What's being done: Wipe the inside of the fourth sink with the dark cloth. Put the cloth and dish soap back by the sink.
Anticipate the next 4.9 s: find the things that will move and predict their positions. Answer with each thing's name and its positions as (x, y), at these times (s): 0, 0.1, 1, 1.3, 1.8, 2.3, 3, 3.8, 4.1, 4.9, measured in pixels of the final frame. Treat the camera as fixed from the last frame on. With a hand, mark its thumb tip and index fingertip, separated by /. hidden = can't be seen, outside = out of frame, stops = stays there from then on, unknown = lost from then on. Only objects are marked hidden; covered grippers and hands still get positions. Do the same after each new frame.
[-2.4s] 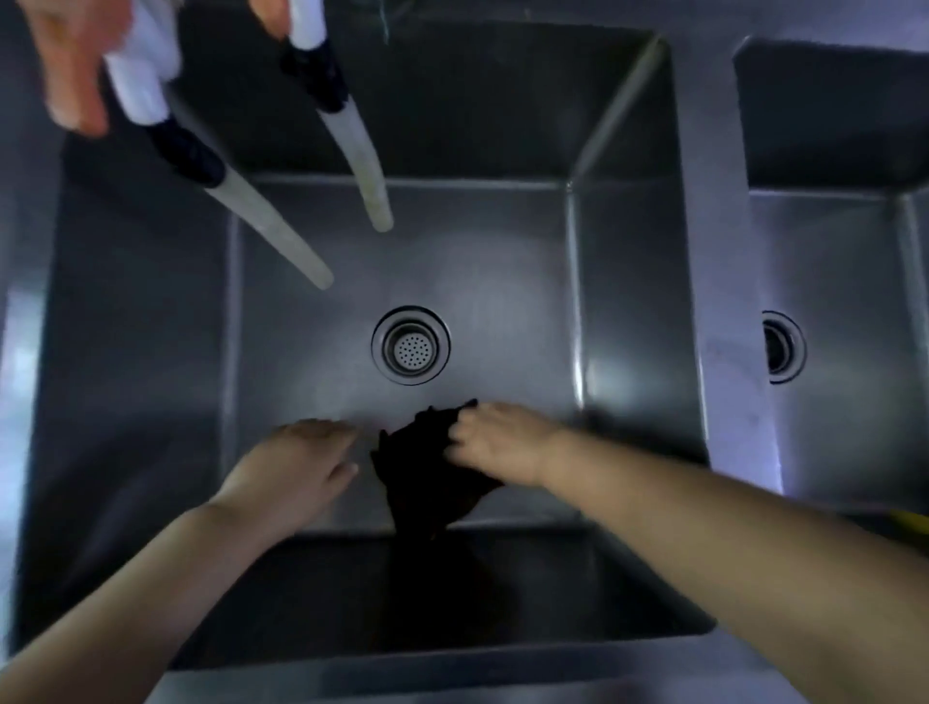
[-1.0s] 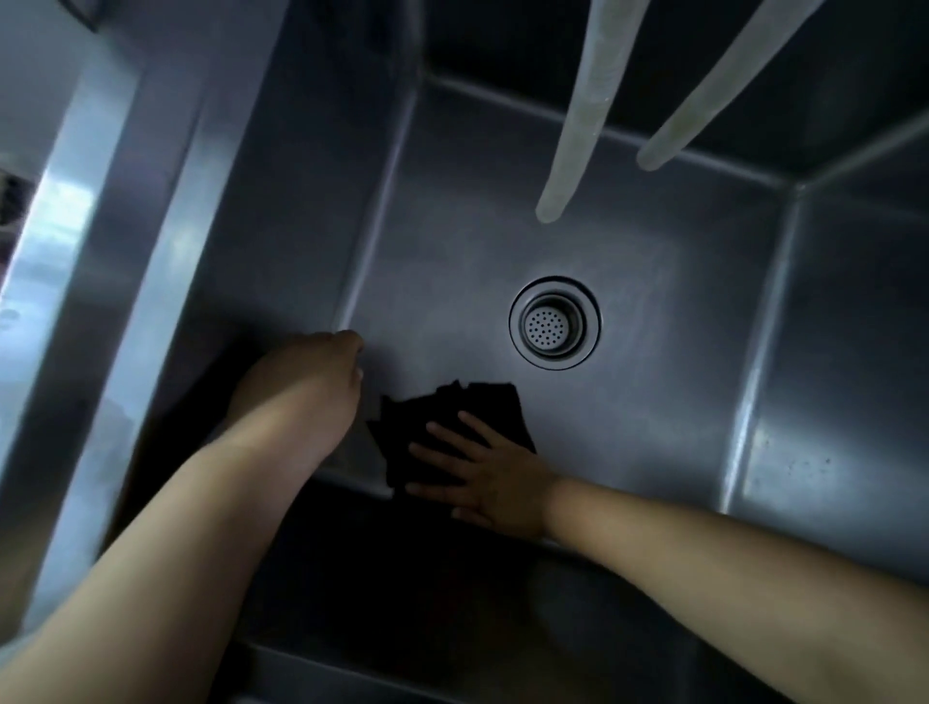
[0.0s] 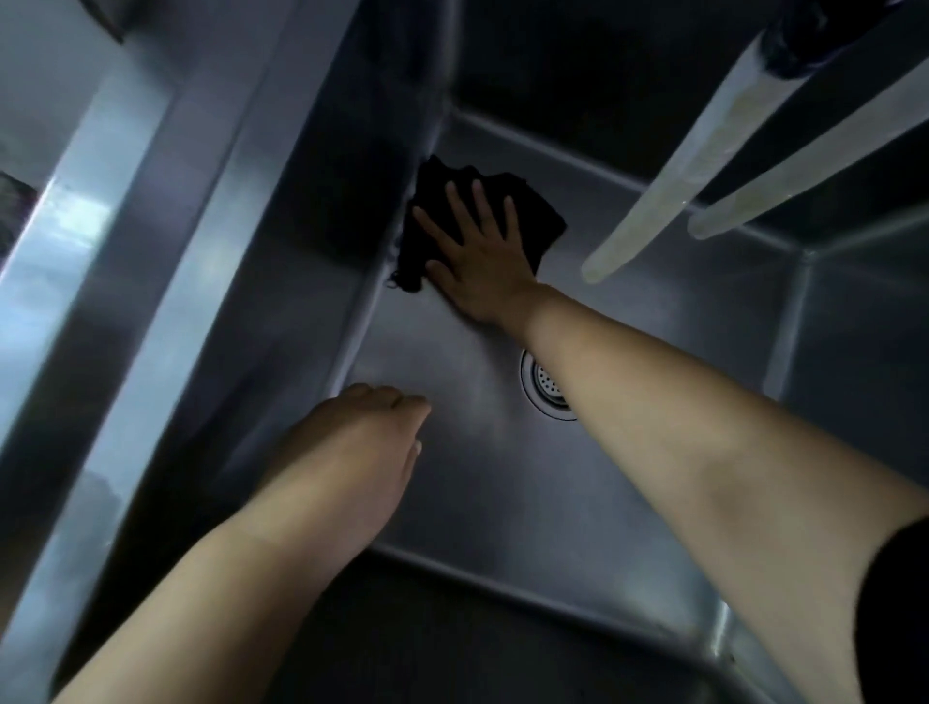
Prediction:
dark brown cloth: (476, 221) (472, 207) (700, 432) (575, 526) outside outside hidden hidden hidden hidden
left hand: (432, 413)/(440, 384) (429, 413)/(437, 385) (423, 440)/(431, 410) (414, 459)/(419, 447) (422, 483)/(432, 474) outside/(615, 679) unknown
right hand: (429, 261)/(423, 209) (429, 244)/(420, 195) (643, 448)/(669, 402) (575, 571)/(517, 512) outside/(572, 656) outside unknown

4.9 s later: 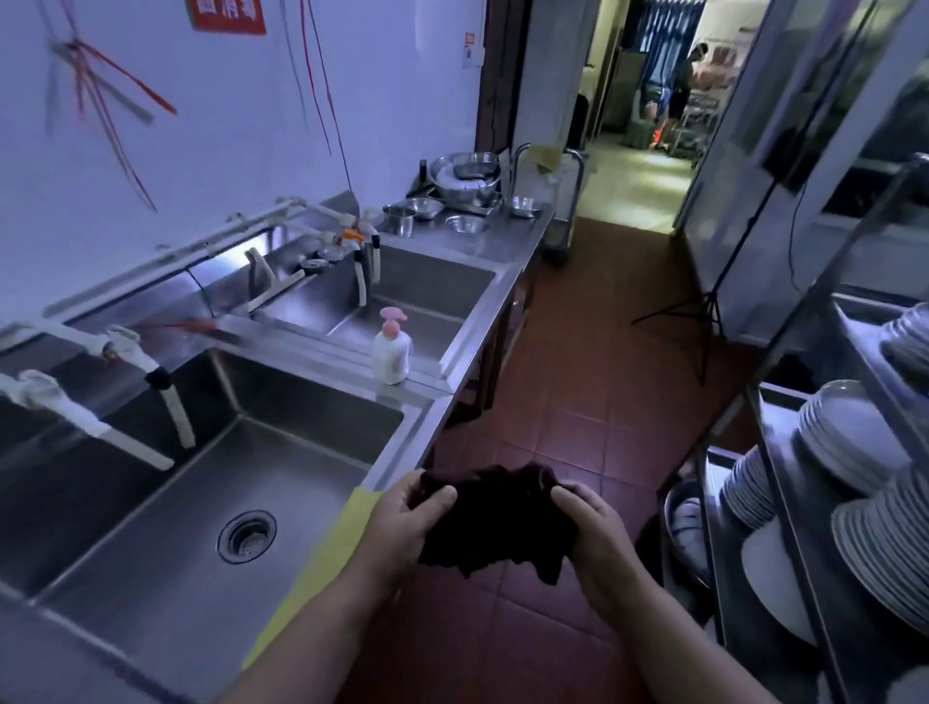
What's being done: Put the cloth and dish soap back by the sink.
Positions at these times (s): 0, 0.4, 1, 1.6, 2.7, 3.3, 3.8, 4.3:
dark brown cloth: (496, 520) (550, 417) (519, 315) (479, 270) (468, 256) (444, 263) (447, 249) (436, 243)
left hand: (451, 497)/(456, 492) (543, 374)/(554, 371) (515, 273)/(516, 272) (479, 233)/(475, 230) (456, 238)/(457, 233) (420, 241)/(411, 240) (425, 234)/(420, 233) (453, 251)/(447, 249)
right hand: (548, 492)/(540, 501) (586, 389)/(590, 388) (547, 303)/(542, 292) (479, 238)/(486, 230) (469, 228)/(467, 224) (441, 231)/(433, 229) (439, 225)/(434, 232) (438, 235)/(434, 244)

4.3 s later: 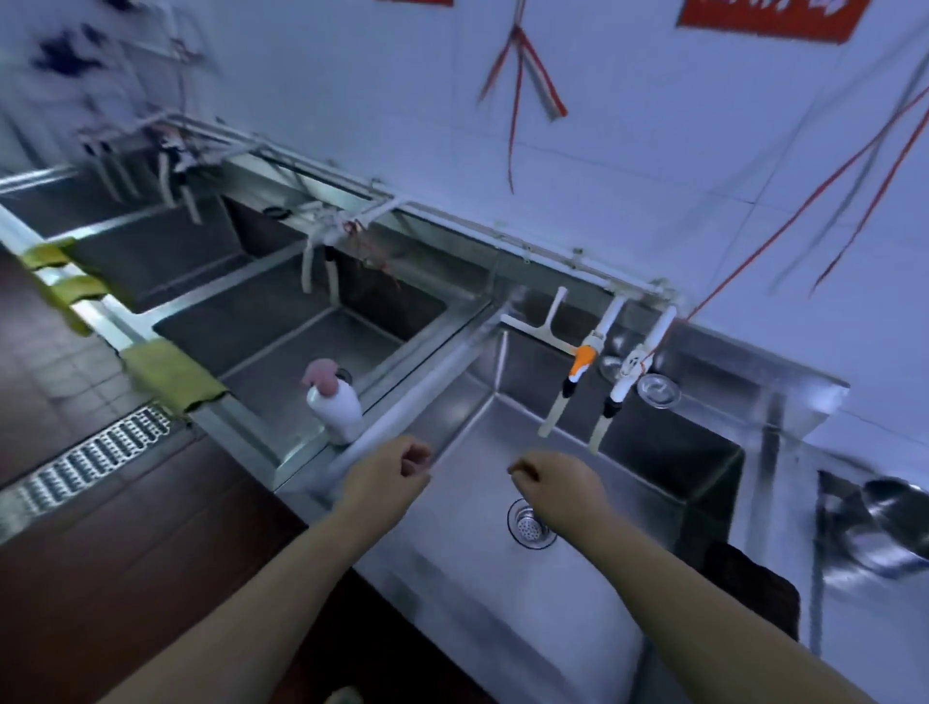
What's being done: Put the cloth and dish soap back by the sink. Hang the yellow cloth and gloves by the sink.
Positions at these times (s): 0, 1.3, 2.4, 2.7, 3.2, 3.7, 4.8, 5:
white soap bottle with pink pump: (334, 405) (389, 426) (726, 381) (725, 375) (720, 352) (590, 326) hidden hidden
left hand: (424, 470)/(430, 458) (336, 381)/(338, 374) (635, 389)/(646, 385) (644, 386)/(660, 380) (614, 374)/(626, 370) (349, 368)/(367, 361) (78, 339)/(95, 332) (109, 337)/(127, 332)
right hand: (518, 465)/(512, 468) (391, 397)/(405, 390) (748, 366)/(755, 365) (740, 354)/(753, 356) (744, 346)/(741, 343) (446, 327)/(448, 345) (188, 348)/(196, 359) (192, 354)/(200, 363)

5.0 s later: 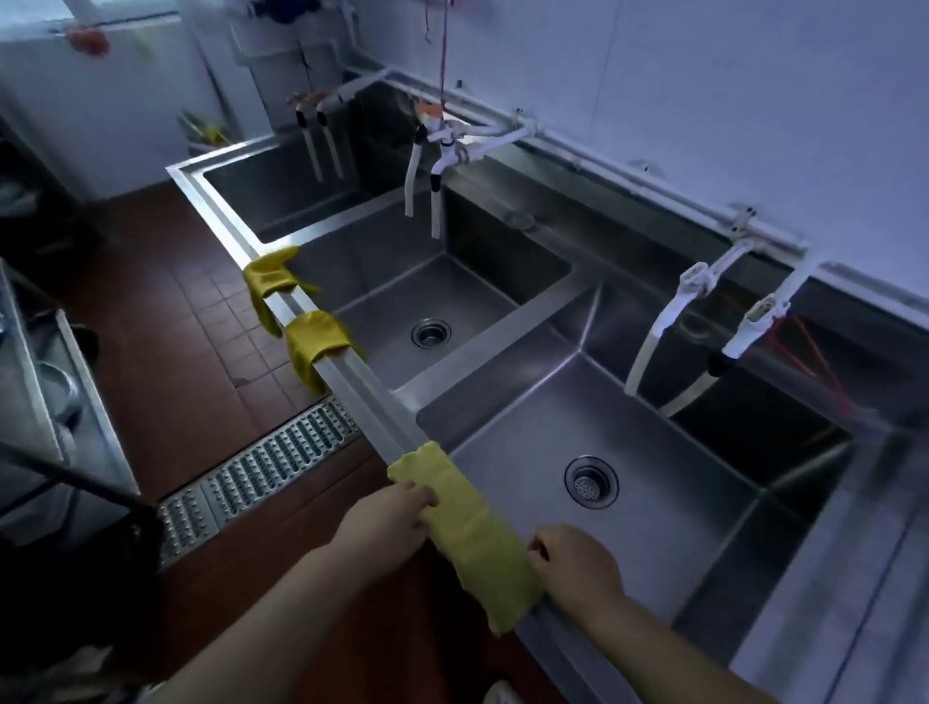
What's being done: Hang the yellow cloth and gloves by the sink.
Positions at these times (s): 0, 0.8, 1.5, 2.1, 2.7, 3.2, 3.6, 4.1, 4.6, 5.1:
yellow cloth: (467, 534) (473, 520) (464, 538) (464, 542) (465, 537) (453, 524) (494, 459) (636, 553) outside hidden
left hand: (430, 514)/(440, 491) (458, 436)/(460, 440) (370, 540)/(379, 524) (450, 462)/(476, 455) (446, 441)/(464, 450) (404, 484)/(432, 463) (460, 450)/(475, 427) (605, 509)/(600, 504) outside unknown
right hand: (534, 544)/(540, 558) (561, 517)/(561, 528) (474, 629)/(483, 643) (509, 544)/(510, 533) (518, 511)/(517, 512) (480, 483)/(487, 489) (533, 450)/(529, 448) (751, 550)/(751, 558) outside unknown

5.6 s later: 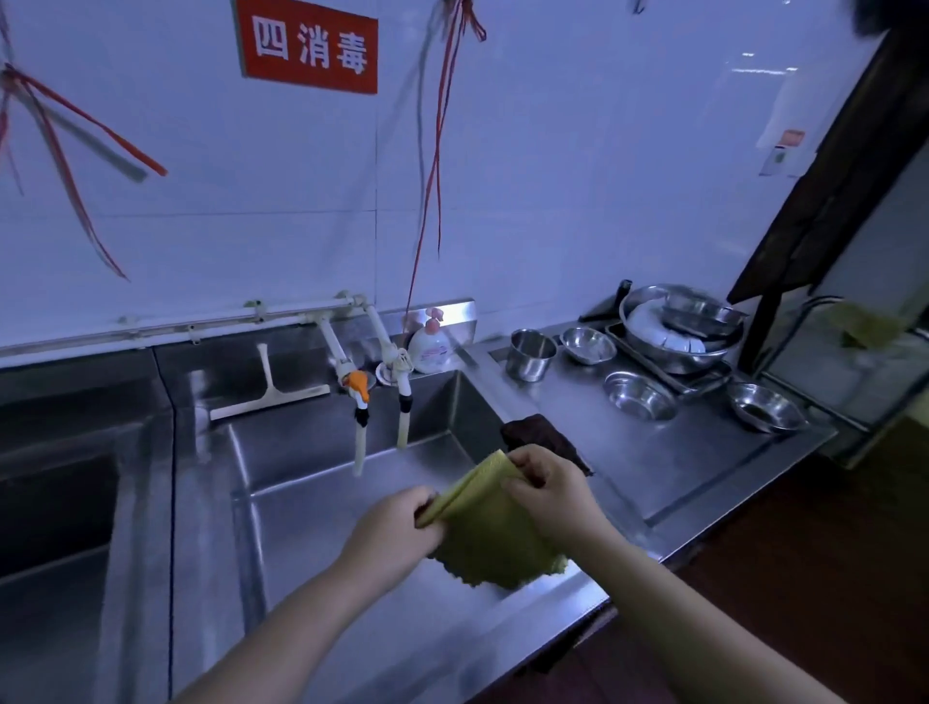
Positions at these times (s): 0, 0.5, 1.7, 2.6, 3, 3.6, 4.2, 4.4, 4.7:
yellow cloth: (491, 528) (503, 431) (490, 384) stops
left hand: (446, 523)/(441, 529) (482, 413)/(480, 413) (467, 384)/(459, 376) (274, 615)/(276, 604) outside unknown
right hand: (507, 484)/(498, 478) (525, 405)/(531, 409) (516, 364)/(506, 358) (347, 530)/(346, 537) outside unknown

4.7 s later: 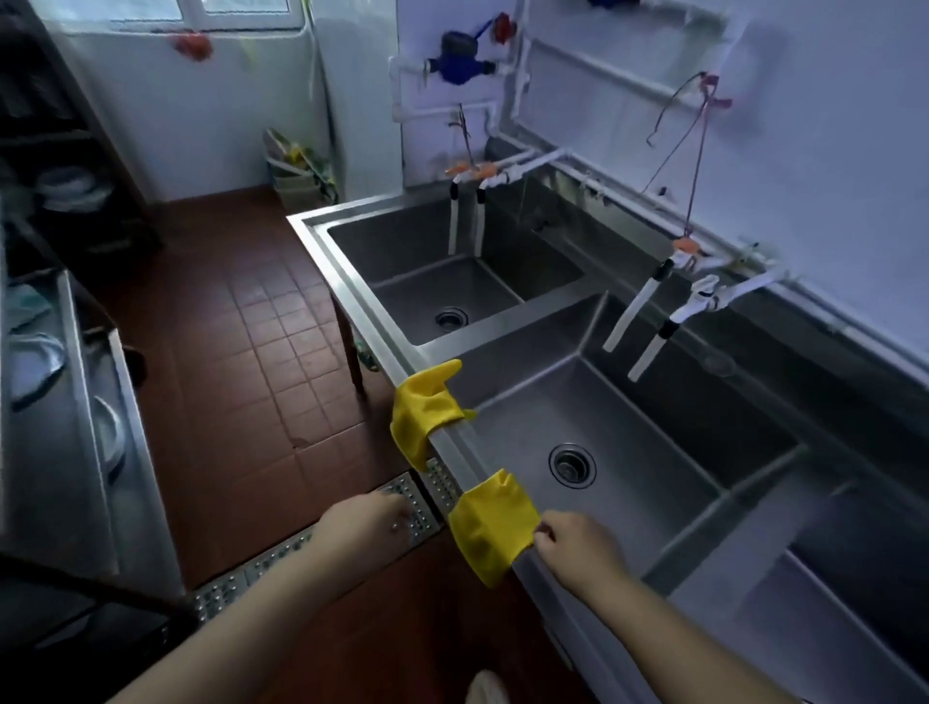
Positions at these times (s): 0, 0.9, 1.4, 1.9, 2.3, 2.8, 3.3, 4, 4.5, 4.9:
yellow rubber glove: (425, 409) (432, 411) (430, 418) (432, 371) (504, 323) (529, 445) outside hidden hidden hidden
yellow rubber glove: (493, 525) (492, 522) (484, 498) (457, 395) (526, 339) (574, 465) outside hidden hidden hidden
left hand: (405, 520)/(411, 509) (425, 370)/(422, 362) (421, 370)/(414, 370) (470, 325)/(459, 321) (497, 317)/(488, 311) (589, 426)/(584, 411) outside unknown
right hand: (542, 528)/(541, 539) (506, 459)/(516, 461) (505, 449)/(505, 451) (487, 346)/(487, 348) (486, 326)/(486, 326) (606, 460)/(655, 401) outside unknown

